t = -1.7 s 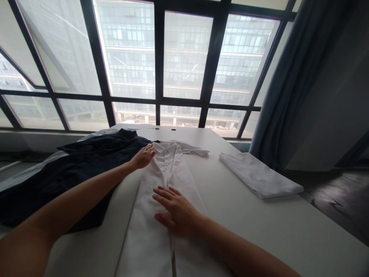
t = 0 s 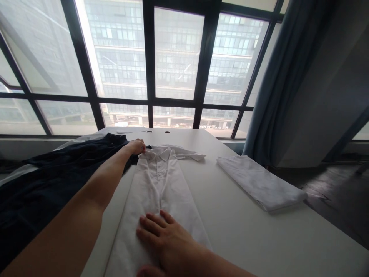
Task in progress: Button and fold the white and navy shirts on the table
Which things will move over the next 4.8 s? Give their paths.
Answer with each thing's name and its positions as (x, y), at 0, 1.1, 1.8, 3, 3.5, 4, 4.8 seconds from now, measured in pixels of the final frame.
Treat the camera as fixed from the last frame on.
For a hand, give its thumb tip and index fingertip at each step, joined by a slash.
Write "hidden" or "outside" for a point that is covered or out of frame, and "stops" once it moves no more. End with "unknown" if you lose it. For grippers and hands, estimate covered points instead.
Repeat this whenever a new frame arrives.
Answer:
white collared shirt: (160, 200) (153, 190) (154, 211) (154, 211) (154, 211) (154, 214) (158, 229)
left hand: (145, 152)/(144, 151) (148, 125)/(143, 119) (145, 238)/(149, 210) outside (128, 238)/(137, 211) (108, 236)/(126, 221) (108, 261)/(99, 270)
right hand: outside/(133, 232) (146, 247)/(145, 215) (151, 246)/(150, 214) (162, 231)/(162, 209) (166, 223)/(167, 201) (185, 209)/(178, 196) (187, 215)/(187, 218)

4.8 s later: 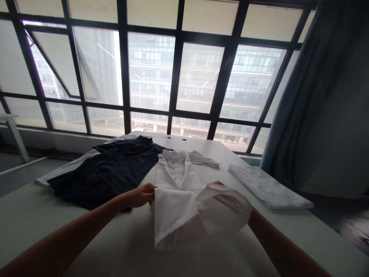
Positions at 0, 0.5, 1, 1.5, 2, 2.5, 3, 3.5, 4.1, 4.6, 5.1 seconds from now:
white collared shirt: (186, 196) (183, 189) (181, 205) (185, 199) (186, 197) (185, 199) (184, 200) (186, 196) (186, 197) (186, 198) (178, 192)
left hand: (161, 200)/(154, 206) (166, 185)/(169, 182) unknown
right hand: (205, 191)/(204, 196) (201, 185)/(197, 188) (200, 213)/(197, 207) (211, 194)/(200, 189) (203, 182)/(203, 182) (198, 186)/(198, 174) (199, 181)/(203, 173) (205, 173)/(207, 166) (197, 184)/(196, 178) (192, 192)/(190, 185) (178, 199)/(176, 185)

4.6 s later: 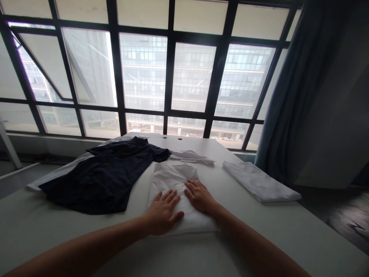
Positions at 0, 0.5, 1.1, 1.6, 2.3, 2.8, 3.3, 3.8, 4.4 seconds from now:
white collared shirt: (179, 195) (171, 190) (174, 190) (173, 185) (177, 181) (177, 182) (179, 182) (178, 183) (184, 194)
left hand: (184, 212)/(182, 196) (167, 195)/(170, 183) (172, 197)/(174, 186) (154, 192)/(164, 186) (165, 199)/(174, 193) (169, 208)/(175, 203) (172, 206)/(178, 193) (167, 196)/(170, 187) (165, 197)/(167, 191)
right hand: (185, 189)/(184, 183) (170, 197)/(169, 184) (177, 193)/(177, 183) (198, 189)/(190, 185) (211, 190)/(202, 187) (213, 184)/(208, 188) (182, 191)/(180, 180) (197, 183)/(200, 175) (190, 186)/(187, 178)

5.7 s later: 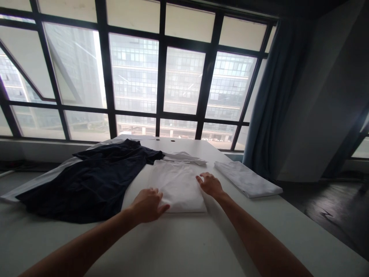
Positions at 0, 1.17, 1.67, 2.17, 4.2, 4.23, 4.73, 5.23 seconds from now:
white collared shirt: (178, 187) (194, 185) (225, 166) (248, 176) stops
navy short-sleeved shirt: (91, 178) (91, 178) (91, 178) (91, 178) (154, 196) (154, 196) (158, 202) (166, 211)
left hand: (169, 204)/(161, 204) (154, 189)/(150, 181) (155, 190)/(151, 182) (151, 187)/(148, 183) (139, 196)/(139, 189) (140, 198)/(140, 190) (143, 210)/(147, 190) (150, 220)/(150, 211)
right hand: (197, 176)/(199, 177) (205, 171)/(206, 172) (237, 145)/(237, 147) (209, 174)/(214, 171) (203, 167)/(204, 166) (203, 167)/(204, 166) (188, 205)/(186, 180) (200, 203)/(195, 187)

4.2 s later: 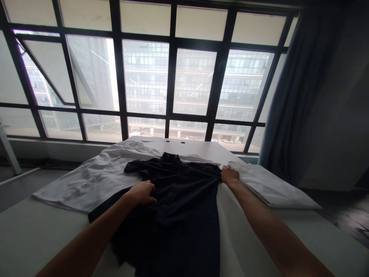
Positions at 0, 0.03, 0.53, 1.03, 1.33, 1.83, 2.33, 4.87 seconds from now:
navy short-sleeved shirt: (170, 202) (170, 202) (174, 207) (183, 219) (180, 209) (180, 207) (178, 206) (182, 211)
left hand: (154, 201)/(154, 193) (155, 202)/(155, 194) (159, 215)/(161, 194) (168, 227)/(166, 218) (147, 166)/(145, 168) (133, 169)/(132, 166) (137, 167)/(137, 165) (182, 183)/(177, 186)
right hand: (218, 172)/(219, 171) (218, 172)/(219, 171) (205, 213)/(200, 185) (218, 212)/(210, 193) (214, 177)/(216, 176) (224, 177)/(221, 175) (208, 173)/(209, 171) (181, 184)/(182, 183)

